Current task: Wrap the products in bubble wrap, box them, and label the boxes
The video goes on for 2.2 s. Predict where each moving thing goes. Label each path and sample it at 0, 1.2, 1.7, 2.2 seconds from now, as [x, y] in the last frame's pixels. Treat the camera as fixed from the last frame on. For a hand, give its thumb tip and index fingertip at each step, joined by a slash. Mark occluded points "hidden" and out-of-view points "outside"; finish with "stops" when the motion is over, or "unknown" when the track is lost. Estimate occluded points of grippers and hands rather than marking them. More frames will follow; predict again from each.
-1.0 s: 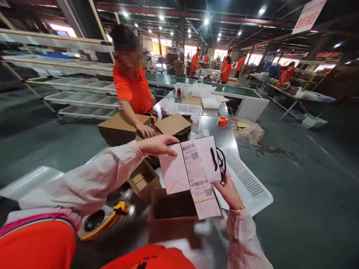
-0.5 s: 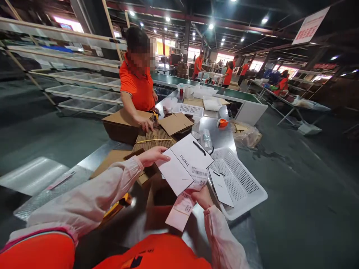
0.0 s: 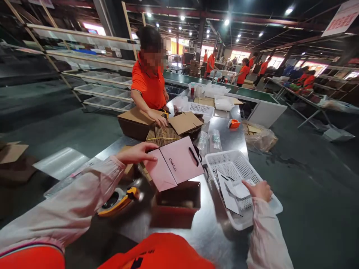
white Chanel paper bag: [174, 163] [174, 191] [177, 197] [178, 189]
left hand: [161, 159]/[163, 154] [171, 182]/[173, 184] [172, 189]/[173, 191] [173, 192]/[173, 195]
right hand: [238, 177]/[245, 176] [190, 199]/[195, 186] [191, 187]/[192, 179] [180, 187]/[178, 183]

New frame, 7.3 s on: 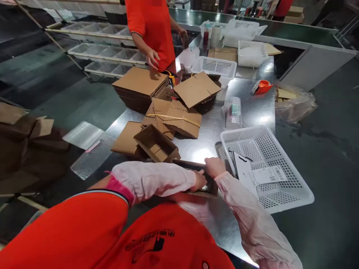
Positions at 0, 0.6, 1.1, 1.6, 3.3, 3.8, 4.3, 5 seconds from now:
small brown cardboard box: [197, 181] [196, 184] [196, 186] [195, 185] [158, 193] [168, 196] [187, 188] [163, 178]
yellow tape dispenser: hidden [130, 176] [130, 176] [130, 176] hidden [190, 189] [176, 204] [149, 238]
bubble-wrapped product: [204, 184] [192, 189] [192, 189] hidden hidden hidden hidden hidden
right hand: [205, 166]/[205, 163] [207, 185]/[207, 185] [201, 197]/[208, 193] [195, 192]/[198, 179] [153, 213]/[151, 200] [156, 224]/[155, 202] [186, 168]/[187, 171] unknown

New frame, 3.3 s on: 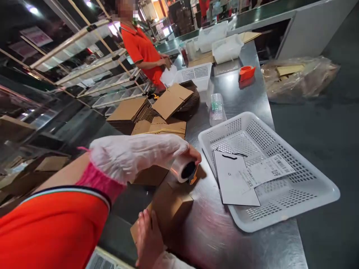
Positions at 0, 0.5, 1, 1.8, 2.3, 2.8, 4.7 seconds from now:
small brown cardboard box: [164, 211] [173, 213] [183, 206] [152, 199] [133, 194] [130, 191] [130, 191]
small brown cardboard box: [150, 176] [150, 176] [150, 176] [150, 176] [150, 176] [172, 173] [156, 188]
yellow tape dispenser: hidden [146, 202] [144, 216] [137, 256] [101, 252] hidden [156, 189]
right hand: [135, 235]/[135, 220] [137, 249]/[136, 223] [161, 179]/[168, 182] unknown

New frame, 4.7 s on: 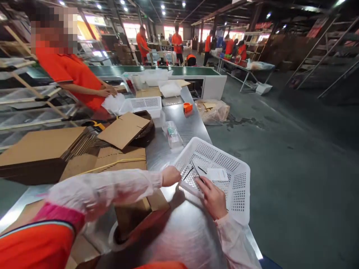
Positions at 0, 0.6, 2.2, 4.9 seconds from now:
white Chanel paper bag: [195, 178] [194, 160] [104, 164] [136, 208]
white perforated plastic basket: [216, 179] [211, 172] [163, 196] [163, 196]
right hand: [206, 187]/[196, 179] [206, 166]/[200, 163] [151, 221]/[138, 213] unknown

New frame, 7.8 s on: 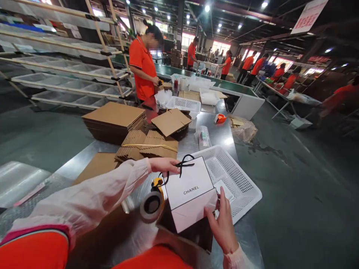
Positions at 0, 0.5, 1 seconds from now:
right hand: [208, 205]/[220, 189] [216, 202]/[226, 181] [205, 201]/[207, 207]

